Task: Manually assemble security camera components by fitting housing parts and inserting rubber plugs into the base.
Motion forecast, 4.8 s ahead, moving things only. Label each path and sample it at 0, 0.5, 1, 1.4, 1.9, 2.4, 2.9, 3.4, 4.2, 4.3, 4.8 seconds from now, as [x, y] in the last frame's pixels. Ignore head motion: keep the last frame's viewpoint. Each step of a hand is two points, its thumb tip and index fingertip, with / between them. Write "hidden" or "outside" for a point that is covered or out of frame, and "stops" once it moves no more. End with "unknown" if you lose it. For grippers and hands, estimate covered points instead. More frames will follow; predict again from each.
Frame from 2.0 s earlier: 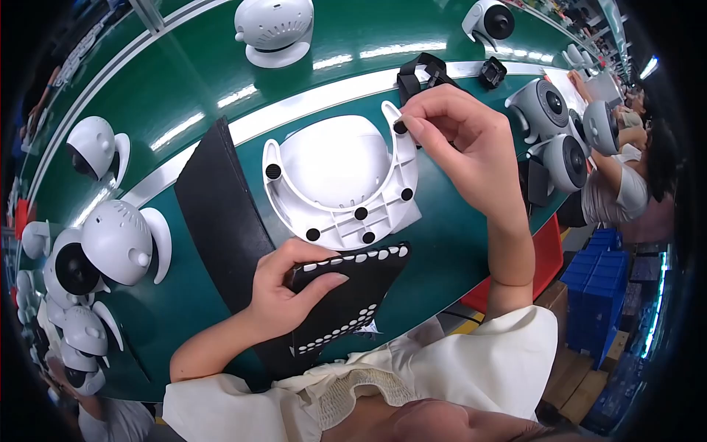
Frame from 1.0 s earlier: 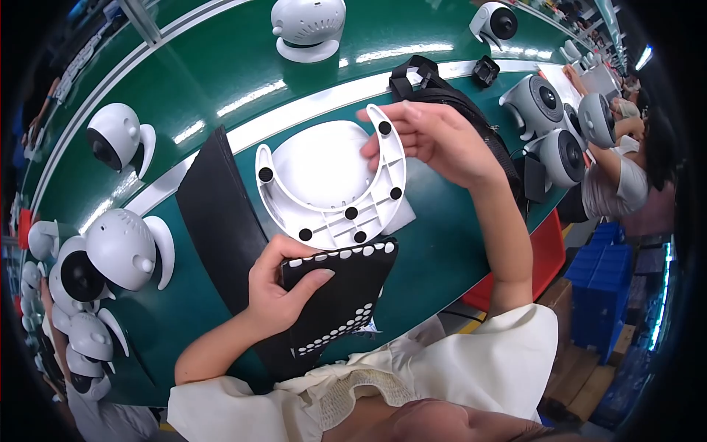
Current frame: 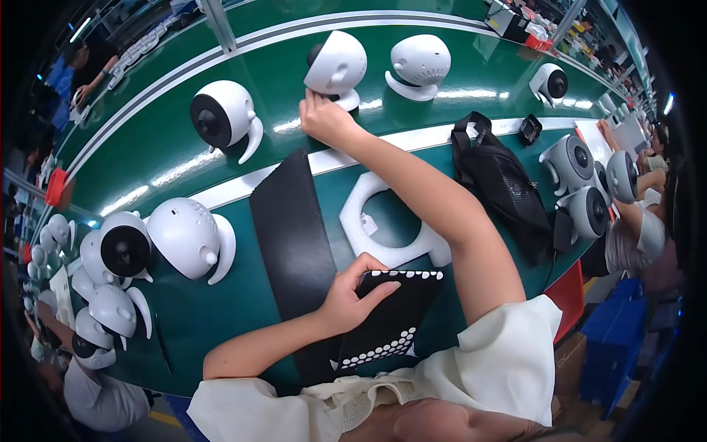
white dome camera with crescent base: [336, 69] [361, 110] stops
white dome camera with crescent base: [420, 64] [420, 64] [435, 51] [426, 97] [381, 216] [348, 219] [348, 219] [348, 219] [348, 219] [348, 219] [345, 225]
black sheet of rubber pads: [387, 315] [372, 318] [370, 324] [361, 322] [350, 327] [341, 325] [323, 338] [320, 332] [358, 304] [361, 309] [361, 293]
left hand: [394, 286]/[387, 276] [380, 289]/[373, 276] [372, 293]/[364, 279] [368, 291]/[362, 276] [334, 316]/[323, 290] [325, 320]/[308, 303] [325, 316]/[315, 309] [324, 306]/[312, 301] [336, 312]/[330, 302] [338, 316]/[332, 306] [339, 300]/[334, 297]
right hand: [311, 112]/[315, 103] [368, 120]/[371, 125] [418, 77]/[423, 75] [464, 62]/[454, 82] [430, 200]/[414, 203] [350, 327]/[350, 276] [324, 330]/[307, 314] [328, 315]/[297, 298] [314, 268]/[303, 251] [311, 245]/[302, 222] [305, 223]/[296, 195]

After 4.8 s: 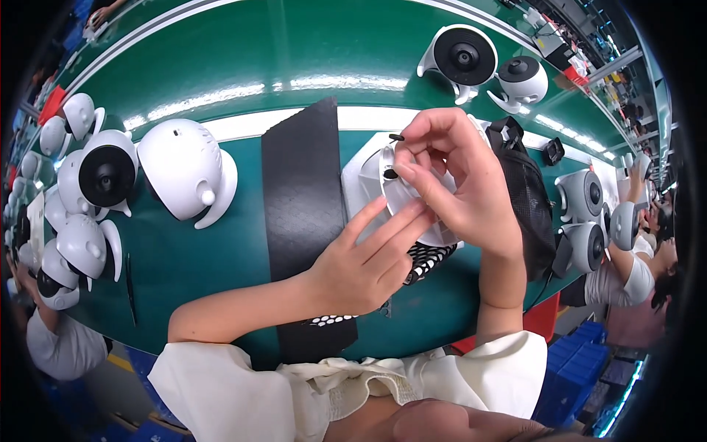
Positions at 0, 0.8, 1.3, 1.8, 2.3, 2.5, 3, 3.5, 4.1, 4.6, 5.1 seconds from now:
white dome camera with crescent base: [418, 182] [417, 183] [415, 182] [409, 179] [416, 177] [400, 174] [393, 174] [391, 174] [380, 165] [383, 152] [383, 152]
black sheet of rubber pads: [425, 261] [422, 260] [414, 260] [417, 257] [401, 263] [394, 259] [390, 259] [387, 257] [384, 248] [395, 255] [349, 249]
left hand: [400, 265]/[390, 259] [397, 262]/[387, 258] [390, 265]/[387, 255] [393, 260]/[386, 253] [385, 250]/[388, 245] [373, 252]/[376, 249] [370, 251]/[372, 245] [371, 248]/[369, 242] [376, 246]/[369, 229] [383, 259]/[358, 240] [344, 225]/[330, 203]
right hand: [407, 169]/[409, 133] [397, 165]/[401, 136] [395, 167]/[394, 143] [388, 157]/[398, 84] [484, 127]/[478, 126] [470, 122]/[466, 126] [463, 118]/[460, 125] [467, 126]/[464, 127] [442, 107]/[433, 122] [453, 221]/[460, 169] [381, 224]/[378, 202]

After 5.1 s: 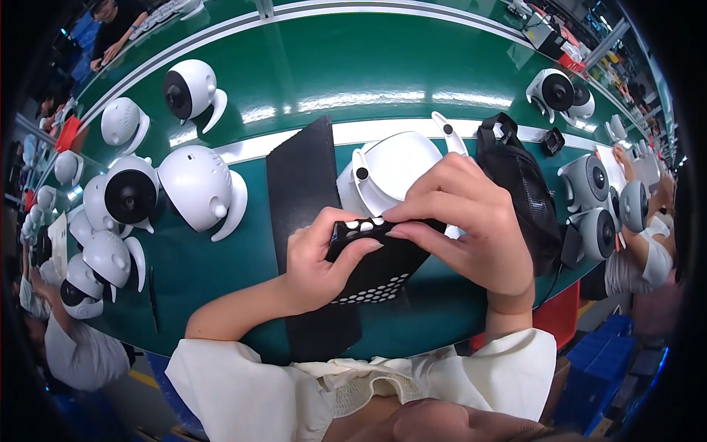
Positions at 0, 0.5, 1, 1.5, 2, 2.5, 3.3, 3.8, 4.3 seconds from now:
white dome camera with crescent base: [407, 168] [407, 168] [407, 168] [393, 187] [384, 190] [379, 191] [358, 195] [351, 196] [351, 195]
black sheet of rubber pads: [381, 261] [347, 268] [328, 269] [326, 280] [321, 278] [318, 274] [300, 275] [302, 274] [305, 271]
left hand: [376, 240]/[362, 222] [337, 226]/[331, 221] [322, 232]/[315, 229] [312, 294]/[294, 276] [305, 289]/[290, 268] [306, 284]/[291, 264] [288, 285]/[268, 264] [289, 283]/[270, 262] [291, 282]/[274, 262]
right hand: [408, 237]/[404, 218] [374, 225]/[365, 210] [356, 227]/[345, 215] [373, 250]/[362, 196] [356, 246]/[338, 207] [350, 249]/[329, 216] [369, 219]/[366, 213] [366, 226]/[361, 218] [379, 238]/[368, 226]

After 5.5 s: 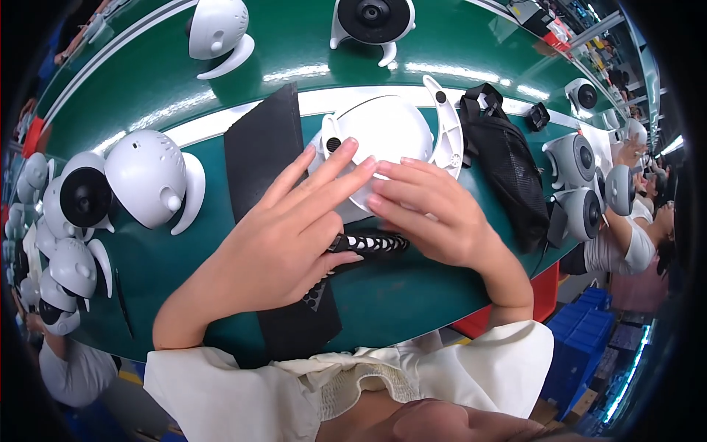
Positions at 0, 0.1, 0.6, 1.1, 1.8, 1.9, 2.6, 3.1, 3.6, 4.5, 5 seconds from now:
white dome camera with crescent base: [389, 146] [398, 150] [398, 150] [398, 150] [398, 150] [398, 150] [414, 149] [435, 147] [447, 144] [464, 145] [483, 147]
black sheet of rubber pads: [359, 245] [378, 246] [368, 252] [368, 245] [382, 279] [384, 280] [403, 284] [415, 283] [426, 280] [420, 272] [428, 273]
left hand: [344, 261]/[327, 239] [353, 267]/[334, 246] [355, 256]/[350, 220] [365, 243]/[350, 209] [391, 267]/[380, 251] [391, 267]/[381, 251] [396, 280]/[398, 256] [408, 282]/[405, 263] [424, 277]/[415, 267] [415, 267]/[411, 251] [423, 265]/[419, 249]
right hand: [404, 220]/[385, 196] [425, 239]/[417, 179] [411, 252]/[417, 241] [440, 233]/[440, 212] [412, 258]/[419, 241] [417, 262]/[421, 247] unknown

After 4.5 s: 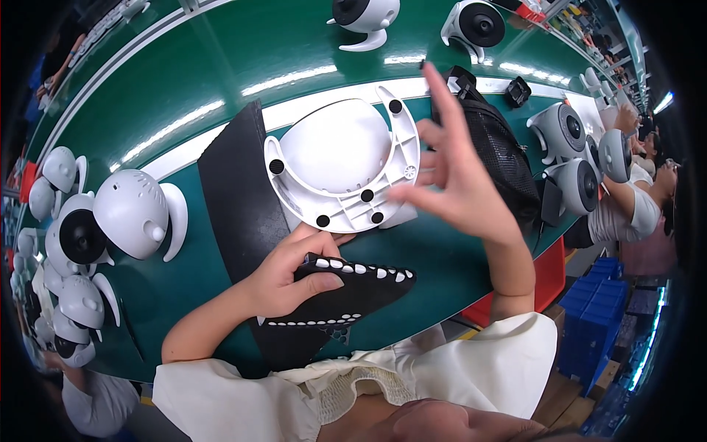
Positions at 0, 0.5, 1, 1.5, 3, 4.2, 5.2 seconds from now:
white dome camera with crescent base: [340, 160] [366, 158] [382, 153] [386, 159] outside outside outside
white dome camera with crescent base: [365, 15] [365, 15] [365, 15] [365, 15] [365, 15] [505, 26] [503, 13]
black sheet of rubber pads: [348, 291] [357, 291] [362, 286] [358, 288] [361, 292] [361, 282] [369, 278]
left hand: [340, 286]/[338, 269] [349, 284]/[347, 267] [352, 278]/[348, 264] [349, 279]/[346, 261] [371, 263]/[364, 259] [376, 252]/[367, 248] [371, 247]/[367, 239]
right hand: [401, 189]/[420, 85] [434, 175]/[428, 167] [440, 200]/[434, 169] [425, 175]/[396, 151] [340, 68]/[344, 43] [516, 28]/[539, 50] [523, 20]/[518, 20]

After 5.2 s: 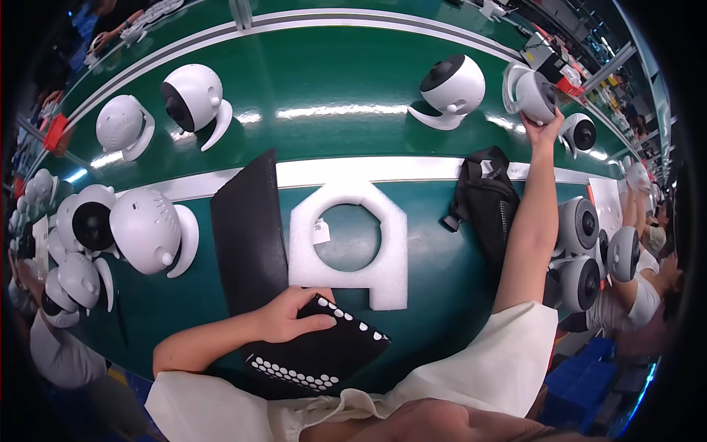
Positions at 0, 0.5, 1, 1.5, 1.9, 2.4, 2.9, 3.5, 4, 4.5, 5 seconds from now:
white dome camera with crescent base: [530, 94] [552, 69] [399, 211] [326, 277] stops
white dome camera with crescent base: [194, 101] [194, 101] [194, 101] [194, 101] [196, 111] [205, 91] [170, 118] [154, 165] [154, 165] [154, 165] hidden
white dome camera with crescent base: [124, 126] [124, 126] [124, 126] [124, 126] [124, 126] [124, 126] [124, 126] [165, 113] [32, 169] [84, 321] [68, 296]
black sheet of rubber pads: [324, 348] [316, 349] [308, 350] [306, 376] [328, 369] [328, 367] [326, 371] [325, 371] [333, 359] [336, 339] [332, 362]
left hand: [333, 323]/[332, 314] [340, 320]/[339, 308] [327, 329]/[327, 313] [336, 370]/[350, 348] [350, 349]/[367, 326] [350, 348]/[360, 328] [354, 359]/[359, 336] [356, 363]/[364, 334] [368, 365]/[373, 335] [383, 347]/[383, 315] [363, 360]/[368, 331]
right hand: [551, 101]/[546, 100] [579, 93]/[566, 72] [492, 144]/[434, 128] [394, 181]/[410, 186] [255, 75]/[278, 27] [319, 13]/[299, 30] [270, 45]/[281, 27] [251, 91]/[181, 68] unknown

